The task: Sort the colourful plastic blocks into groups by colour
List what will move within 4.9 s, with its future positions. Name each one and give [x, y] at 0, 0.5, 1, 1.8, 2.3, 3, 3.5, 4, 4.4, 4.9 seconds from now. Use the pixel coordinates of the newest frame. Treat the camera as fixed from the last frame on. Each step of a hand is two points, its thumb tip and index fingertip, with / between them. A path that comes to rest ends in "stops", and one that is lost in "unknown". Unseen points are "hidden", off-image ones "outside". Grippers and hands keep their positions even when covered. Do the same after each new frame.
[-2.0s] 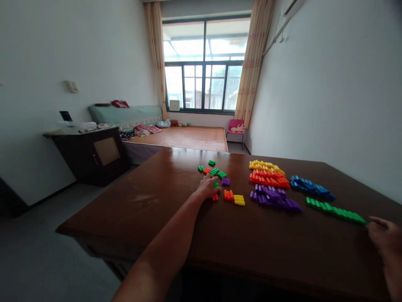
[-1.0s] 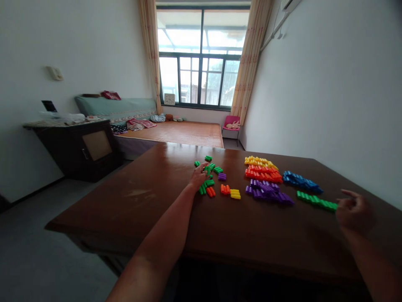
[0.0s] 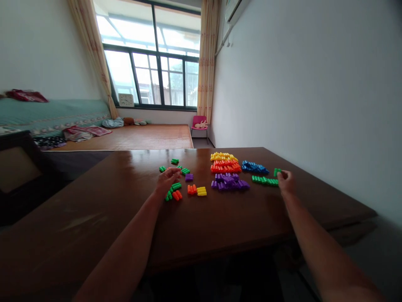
green ridged block: [277, 172] [256, 177] hidden hidden hidden hidden hidden hidden hidden hidden
green ridged block: hidden [171, 181] [171, 181] [183, 176] [261, 170] [259, 178] hidden hidden hidden hidden
left hand: [182, 173]/[181, 172] [171, 170]/[169, 169] [170, 180]/[173, 176] [184, 177]/[183, 176] [177, 172]/[177, 170] [173, 177]/[174, 176] [181, 184]/[183, 183] [180, 182]/[183, 182] [165, 170]/[167, 170] [171, 165]/[170, 170]
right hand: [274, 171]/[276, 172] [257, 174]/[261, 176] [239, 172]/[239, 169] [185, 179]/[185, 175] [261, 170]/[261, 169] [217, 173]/[214, 170] [197, 191]/[191, 192] [200, 190]/[194, 191] stops

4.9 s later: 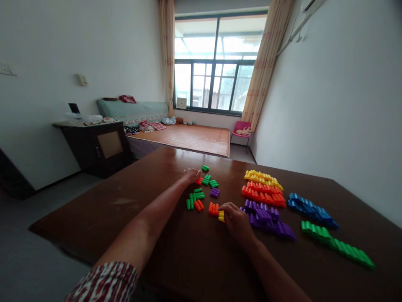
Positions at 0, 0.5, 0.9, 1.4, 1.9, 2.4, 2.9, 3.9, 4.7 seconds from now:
green ridged block: [205, 169] [207, 169] [204, 175] [202, 187] [202, 187] [203, 187] [203, 187] [224, 198] [345, 240]
left hand: [201, 171]/[199, 176] [207, 174]/[208, 170] [202, 181]/[204, 174] [199, 192]/[201, 184] [200, 191]/[202, 183] [200, 191]/[202, 184] [201, 191]/[203, 184] [217, 204]/[219, 190] [193, 178]/[195, 176]
right hand: [226, 213]/[218, 211] [226, 213]/[218, 211] [228, 211]/[220, 211] [227, 212]/[220, 212] [224, 216]/[216, 215] [224, 216]/[216, 216] [231, 208]/[226, 203] [227, 204]/[229, 198] [345, 237]/[348, 238]

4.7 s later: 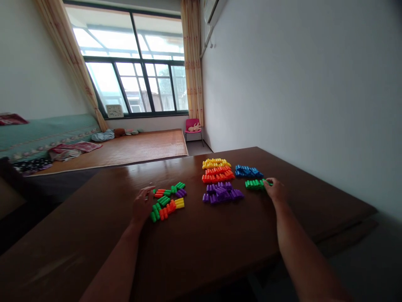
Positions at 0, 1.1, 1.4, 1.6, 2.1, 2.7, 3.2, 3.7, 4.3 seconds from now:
green ridged block: [180, 185] [180, 185] [180, 185] [180, 184] [269, 171] [273, 183] stops
green ridged block: [154, 193] [154, 193] [154, 193] [154, 193] [154, 193] [154, 193] [154, 193] [154, 193] [158, 200]
left hand: [151, 191]/[154, 189] [154, 199]/[158, 197] [154, 199]/[158, 198] [154, 198]/[158, 197] [154, 197]/[157, 196] [154, 197]/[157, 195] [154, 196]/[156, 195] [154, 196]/[157, 196] [159, 202]/[161, 195]
right hand: [266, 181]/[268, 181] [195, 189]/[189, 185] [187, 188]/[183, 182] [188, 185]/[182, 181] [268, 176]/[269, 169] [276, 185]/[272, 178] [278, 180]/[278, 182] [278, 180]/[278, 180] [280, 180]/[280, 175]

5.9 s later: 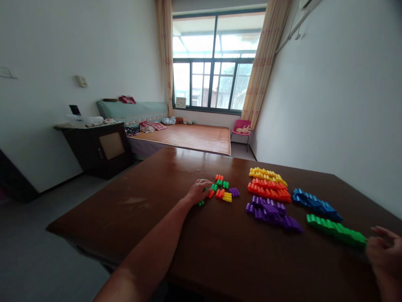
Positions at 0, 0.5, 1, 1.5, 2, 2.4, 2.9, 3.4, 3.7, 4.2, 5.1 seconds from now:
purple ridged block: [234, 193] [234, 193] [234, 193] [234, 193] [232, 187] [225, 189] stops
orange ridged block: [219, 178] [219, 178] [219, 178] [219, 178] [219, 178] [219, 178] [219, 178] [219, 178] [222, 179] [210, 180] [210, 180]
green ridged block: hidden [200, 181] [202, 182] [204, 183] [205, 183] [205, 184] [206, 186] [206, 185] [206, 185] [206, 184] [257, 193]
left hand: [211, 190]/[213, 185] [214, 193]/[217, 191] [204, 185]/[210, 183] [200, 182]/[204, 180] [201, 182]/[205, 182] [201, 182]/[205, 182] [202, 181]/[205, 180] [217, 183]/[219, 178] [217, 184]/[218, 180] [213, 187]/[210, 185] [195, 173]/[196, 179]

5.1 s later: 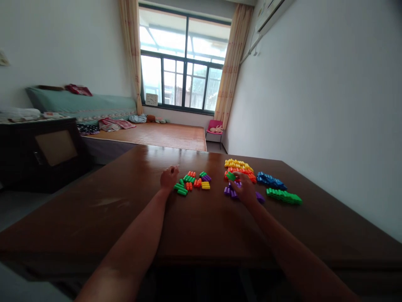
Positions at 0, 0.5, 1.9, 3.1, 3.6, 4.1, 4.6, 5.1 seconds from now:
green ridged block: [232, 176] [276, 204] stops
green ridged block: [188, 179] [188, 179] [184, 179] [283, 203] stops
green ridged block: [182, 182] [182, 182] [182, 182] [182, 182] [183, 179] [187, 178] [200, 185] [201, 189]
left hand: [177, 167]/[178, 173] [173, 167]/[177, 171] [181, 175]/[183, 176] [180, 176]/[182, 176] [185, 180]/[185, 174] [187, 183]/[191, 175] [200, 190]/[203, 176] [145, 165]/[146, 162]
right hand: [231, 181]/[232, 174] [276, 205]/[280, 205] [191, 179]/[191, 173] [288, 204]/[289, 203] [206, 194]/[203, 192] [203, 195]/[198, 193] [203, 191]/[201, 180] [202, 193]/[202, 187]

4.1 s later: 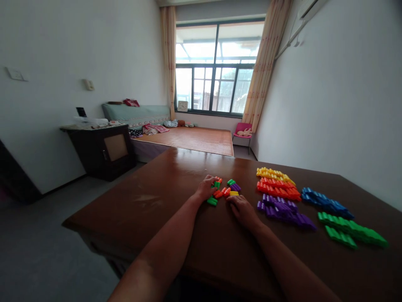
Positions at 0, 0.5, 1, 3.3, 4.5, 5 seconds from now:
green ridged block: [216, 185] [232, 195] [232, 199] [363, 246] [363, 246] hidden
green ridged block: [212, 201] [212, 201] [212, 201] [221, 197] [236, 208] [333, 216]
green ridged block: [208, 194] [208, 194] [208, 194] [215, 193] [222, 198] [221, 194]
left hand: [215, 188]/[219, 180] [230, 199]/[233, 183] [177, 167]/[178, 163] [217, 203]/[220, 190] [219, 207]/[224, 194] [221, 200]/[223, 190]
right hand: [233, 204]/[226, 201] [233, 200]/[230, 188] [232, 202]/[232, 195] unknown

